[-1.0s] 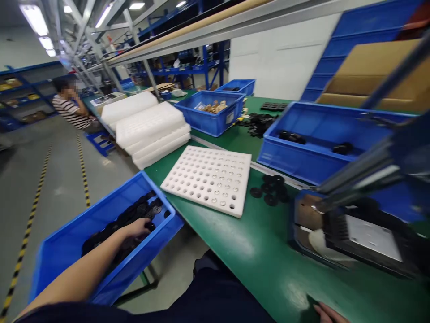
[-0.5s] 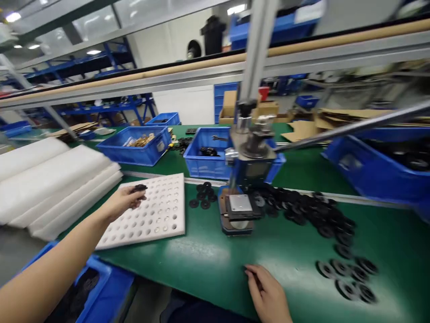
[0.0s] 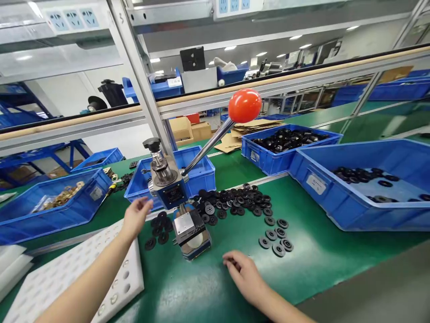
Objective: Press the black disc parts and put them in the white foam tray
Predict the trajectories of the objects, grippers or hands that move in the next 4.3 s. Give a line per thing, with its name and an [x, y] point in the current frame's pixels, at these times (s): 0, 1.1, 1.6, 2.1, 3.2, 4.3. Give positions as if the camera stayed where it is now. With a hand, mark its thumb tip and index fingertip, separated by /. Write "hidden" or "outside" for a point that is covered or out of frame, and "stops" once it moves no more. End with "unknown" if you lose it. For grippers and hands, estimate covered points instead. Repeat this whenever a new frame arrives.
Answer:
flat black disc: hidden hidden hidden [224, 245] [228, 259] [223, 261]
left hand: [153, 198]/[150, 198] [174, 268]/[170, 250] [176, 268]/[170, 253] [123, 279]/[117, 269] [124, 262]/[126, 266] [219, 281]/[214, 271]
right hand: [228, 264]/[221, 264] [206, 213]/[200, 211] unknown

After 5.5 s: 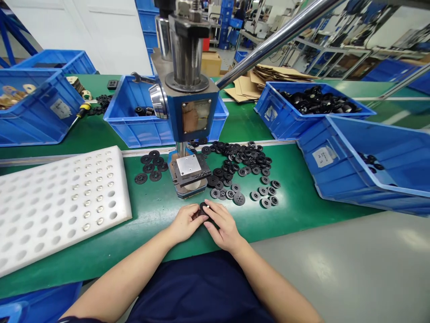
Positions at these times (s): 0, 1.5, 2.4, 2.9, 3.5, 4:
black grooved wheel: [265, 203] [217, 215] [206, 215] [205, 216] [204, 216] [207, 211]
left hand: [207, 214]/[202, 219] [208, 216]/[204, 209] [206, 216]/[209, 214] stops
right hand: [207, 222]/[202, 208] [214, 219]/[218, 205] [202, 220]/[204, 208] [202, 222]/[203, 208] [201, 220]/[202, 208] [204, 217]/[206, 204]

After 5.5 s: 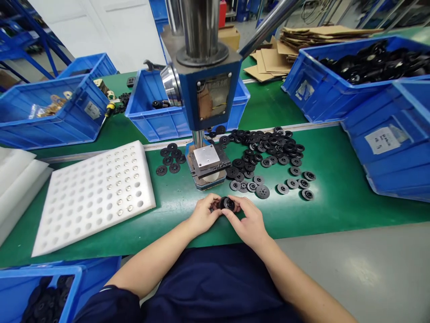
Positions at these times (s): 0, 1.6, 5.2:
flat black disc: [224, 204] [202, 153] [206, 152]
small metal pin: [228, 205] [189, 143] [204, 142]
black grooved wheel: [228, 205] [202, 155] [206, 155]
left hand: [221, 210]/[221, 202] [204, 146]/[193, 145] [215, 147]/[208, 147]
right hand: [225, 208]/[226, 197] [238, 203]/[232, 197] unknown

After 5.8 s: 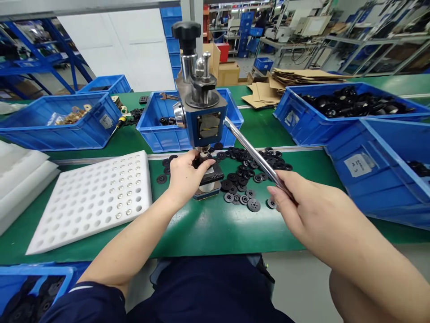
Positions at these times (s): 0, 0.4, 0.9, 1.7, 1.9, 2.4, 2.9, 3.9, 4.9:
flat black disc: [202, 162] [202, 163] [205, 163] [216, 211] [221, 211] [218, 218] [218, 216] [220, 214] [218, 212]
small metal pin: [204, 154] [204, 155] [206, 155] [213, 218] [211, 214] [218, 218] [219, 215] [221, 216] [219, 211]
black grooved wheel: [202, 164] [202, 165] [204, 164] [217, 210] [223, 211] [218, 218] [219, 215] [220, 215] [219, 211]
press lever with red knob: [259, 160] [251, 157] [254, 160] [246, 87] stops
left hand: [212, 158]/[206, 160] [212, 159]/[207, 159] [213, 159]/[205, 160] [222, 219]/[219, 208] [220, 219]/[219, 211] [218, 217]/[223, 213] [217, 215]/[221, 214] [212, 214]/[223, 209] [215, 213]/[221, 212]
right hand: [275, 191]/[271, 181] [265, 185]/[267, 188] [259, 186]/[268, 189] [255, 216]/[254, 196] [235, 215]/[229, 202] [228, 220]/[222, 212] [227, 217]/[222, 211] [225, 218]/[226, 217] [230, 216]/[225, 215]

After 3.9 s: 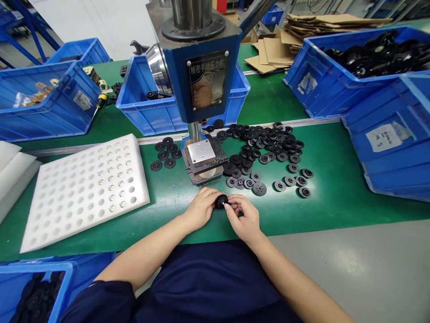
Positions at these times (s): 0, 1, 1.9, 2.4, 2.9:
small metal pin: [223, 203] [221, 198] [221, 198] [221, 197] [218, 193]
black grooved wheel: [222, 202] [221, 198] [221, 198] [221, 197] [219, 191]
left hand: [213, 200]/[225, 196] [217, 200]/[223, 199] [218, 201]/[221, 201] [219, 202]/[222, 200] [217, 200]/[216, 193]

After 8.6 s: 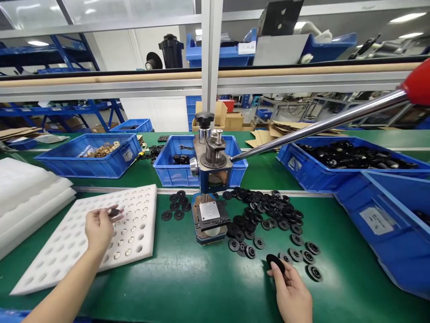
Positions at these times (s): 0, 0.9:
flat black disc: [275, 264] [234, 274]
right hand: [272, 264]/[274, 263] [241, 280]/[234, 267]

